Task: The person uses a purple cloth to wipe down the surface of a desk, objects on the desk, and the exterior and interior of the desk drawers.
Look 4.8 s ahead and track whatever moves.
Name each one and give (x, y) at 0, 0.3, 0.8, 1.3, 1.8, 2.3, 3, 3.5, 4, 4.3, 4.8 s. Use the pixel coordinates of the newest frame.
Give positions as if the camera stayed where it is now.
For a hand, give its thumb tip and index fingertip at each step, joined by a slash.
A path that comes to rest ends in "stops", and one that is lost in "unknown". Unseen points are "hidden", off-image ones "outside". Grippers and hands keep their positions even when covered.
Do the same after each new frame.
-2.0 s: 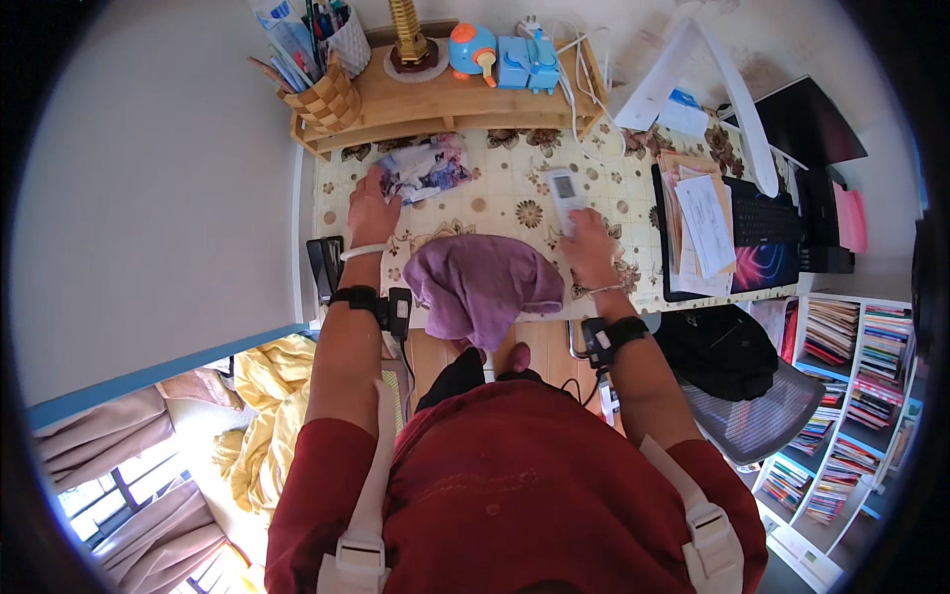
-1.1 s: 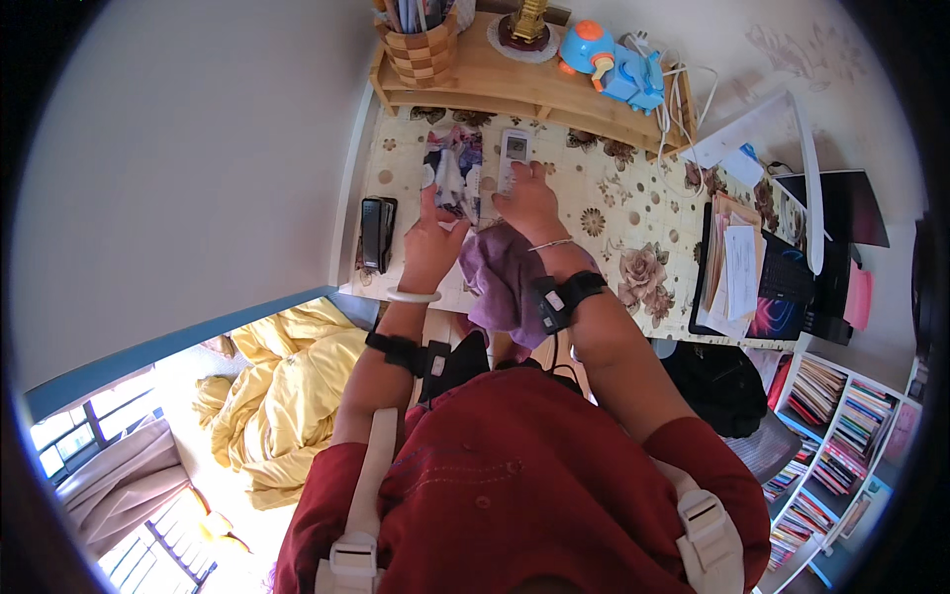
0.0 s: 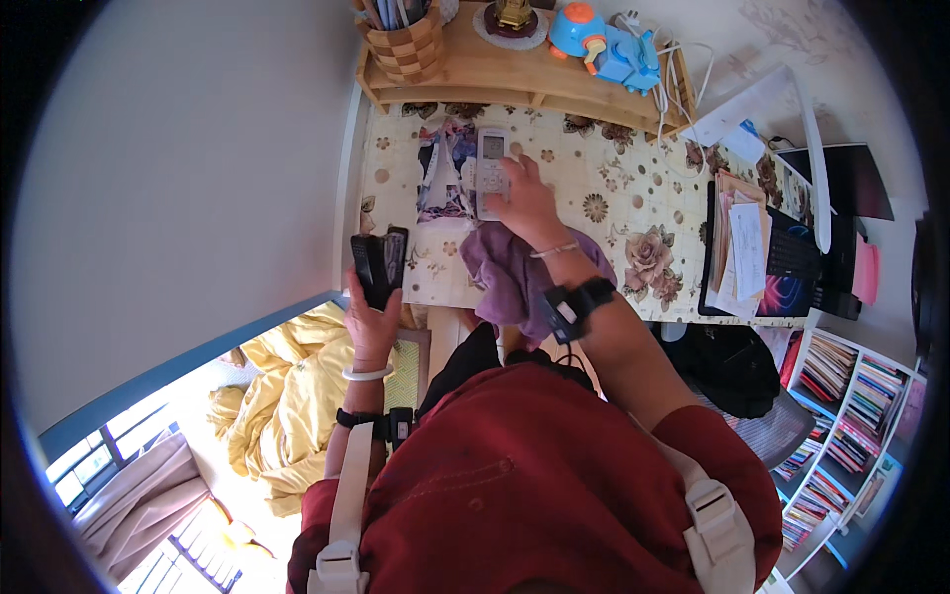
purple cloth: (512, 275) (535, 281) (606, 275) (642, 269) (642, 269) (680, 233) (717, 332) (703, 316) stops
purple patterned tissue pack: (447, 172) (447, 172) (447, 172) (453, 176) (442, 158) (468, 160) stops
black stapler: (378, 264) (518, 180) (538, 161) (540, 160) (514, 159) stops
left hand: (399, 292)/(353, 264) (520, 220)/(492, 169) (561, 202)/(529, 154) (462, 233)/(418, 198) (447, 205)/(412, 178) (525, 260)/(526, 241) (718, 306)/(731, 280) (720, 306)/(717, 293) (707, 281)/(702, 263) (719, 277)/(717, 252) (725, 263)/(714, 250)
right hand: (494, 200)/(507, 165) (528, 275)/(533, 239) (633, 284)/(637, 263) (532, 191)/(554, 160) (555, 197)/(572, 158) (678, 237)/(686, 218) (788, 287)/(786, 278) (768, 285)/(769, 280) (759, 282)/(754, 278) (761, 279)/(761, 280) (773, 281)/(766, 280)

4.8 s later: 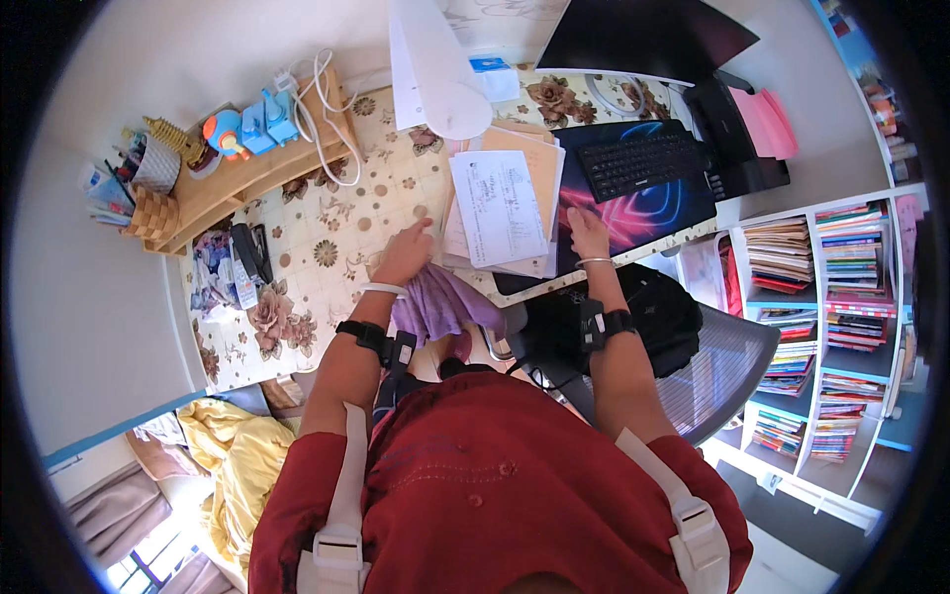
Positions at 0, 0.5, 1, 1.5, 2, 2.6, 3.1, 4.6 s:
purple cloth: (442, 304) (442, 304) (442, 304) (442, 304) (442, 304) (442, 304) (414, 319) (350, 386)
stack of papers and envelopes: (503, 202) (493, 208) (467, 208) (465, 199) (462, 199) (476, 188) (469, 192) (469, 192)
blue and white tissue pack: (496, 77) (496, 77) (496, 77) (496, 77) (496, 77) (496, 77) (472, 77) (335, 257)
left hand: (433, 239)/(431, 230) (453, 248)/(438, 258) (440, 259)/(432, 265) (441, 234)/(433, 243) (447, 235)/(429, 244) (446, 232)/(435, 242) (373, 285)/(367, 290) (326, 385)/(328, 387)
right hand: (564, 209)/(567, 212) (521, 203)/(535, 196) (494, 194)/(523, 184) (499, 183)/(526, 176) (505, 187)/(521, 183) (494, 187)/(505, 160) (500, 82)/(511, 64) (292, 232)/(295, 233)

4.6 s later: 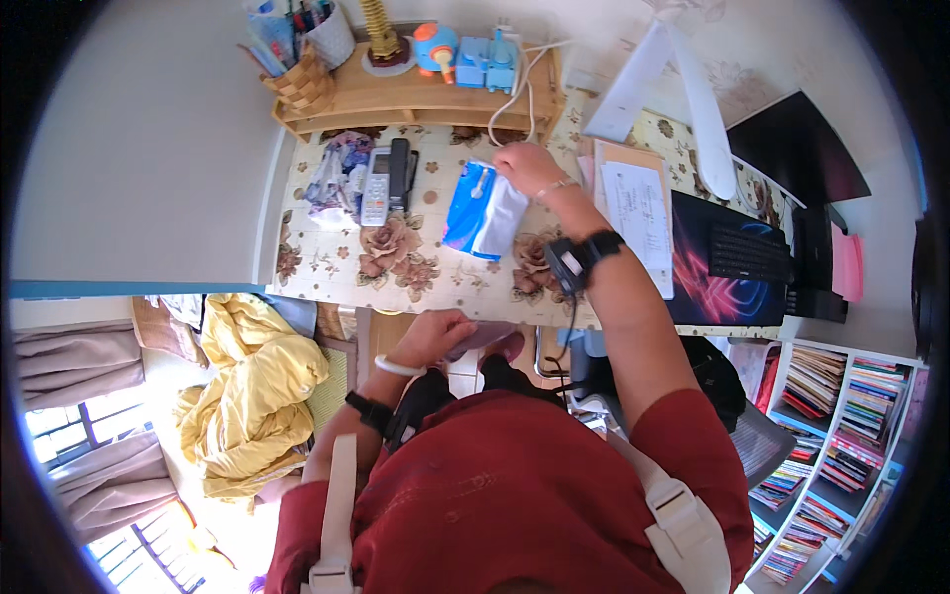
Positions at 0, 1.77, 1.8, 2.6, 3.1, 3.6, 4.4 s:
purple cloth: (487, 339) (296, 351) (296, 352) (300, 329) (474, 210) (523, 314) (556, 367)
blue and white tissue pack: (484, 211) (300, 174) (303, 175) (291, 180) stops
left hand: (473, 328)/(467, 331) (280, 358)/(283, 361) (279, 359)/(282, 362) (212, 316)/(227, 325) (383, 323)/(374, 285) (386, 371)/(377, 347) (395, 414)/(389, 397)
right hand: (505, 168)/(505, 170) (252, 223)/(249, 211) (254, 224)/(252, 210) (311, 337)/(303, 318) (459, 229)/(479, 208) (535, 342)/(540, 332) (548, 358)/(550, 350)

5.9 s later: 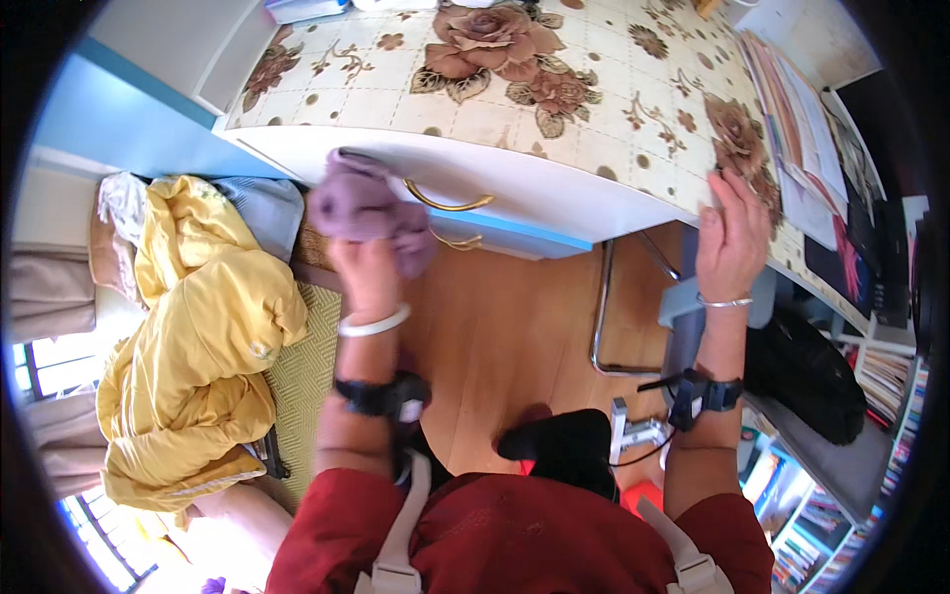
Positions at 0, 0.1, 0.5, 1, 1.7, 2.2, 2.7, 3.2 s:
purple cloth: (368, 211) (313, 221) (150, 186) (388, 216) (422, 217) (597, 221) (465, 235) (564, 272)
left hand: (373, 209)/(366, 188) (321, 207)/(306, 183) (166, 194)/(151, 180) (382, 218)/(358, 205) (492, 216)/(481, 203) (595, 256)/(603, 231) (481, 218)/(473, 211) (584, 268)/(578, 253)
right hand: (707, 203)/(715, 174) (709, 210)/(715, 183) (697, 224)/(706, 207) (696, 242)/(711, 234) (696, 250)/(709, 247) (692, 245)/(704, 237) (701, 249)/(714, 248) (704, 255)/(714, 247)

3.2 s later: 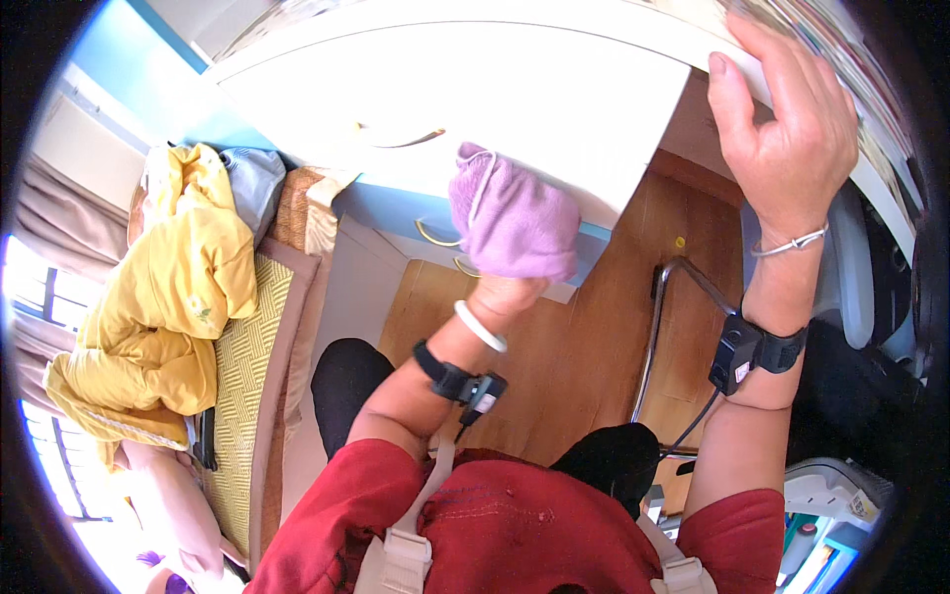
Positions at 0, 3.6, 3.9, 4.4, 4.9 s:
purple cloth: (512, 217) (454, 264) (449, 256) (529, 258) (520, 254)
left hand: (547, 207)/(536, 185) (423, 244)/(436, 236) (508, 248)/(503, 250) (548, 278)/(546, 260) (488, 235)/(488, 232)
right hand: (726, 53)/(731, 24) (698, 63)/(707, 59) (698, 76)/(708, 63) (551, 270)/(552, 251) (550, 261)/(557, 249)

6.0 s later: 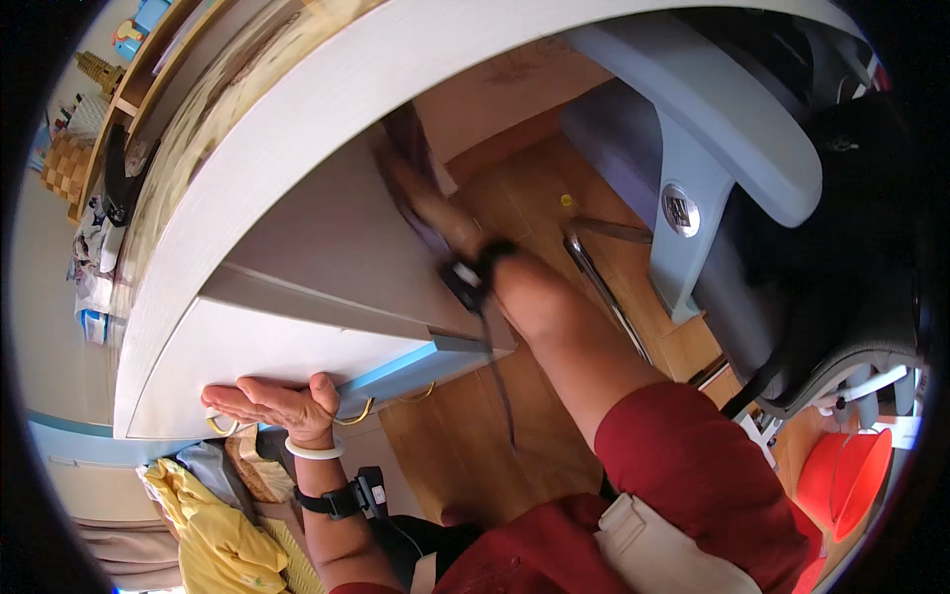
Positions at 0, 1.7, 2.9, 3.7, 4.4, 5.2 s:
purple cloth: (411, 166) (493, 379) (513, 380) (356, 442) (434, 413) (505, 398)
left hand: (321, 374)/(232, 376) (330, 395)/(253, 400) (441, 573)/(432, 551) (420, 552)/(412, 537) (424, 545)/(416, 525) (415, 482)/(420, 470)
right hand: (390, 163)/(394, 136) (475, 385)/(474, 375) (509, 371)/(506, 370) (367, 445)/(357, 435) (451, 412)/(445, 402) (489, 407)/(490, 404)

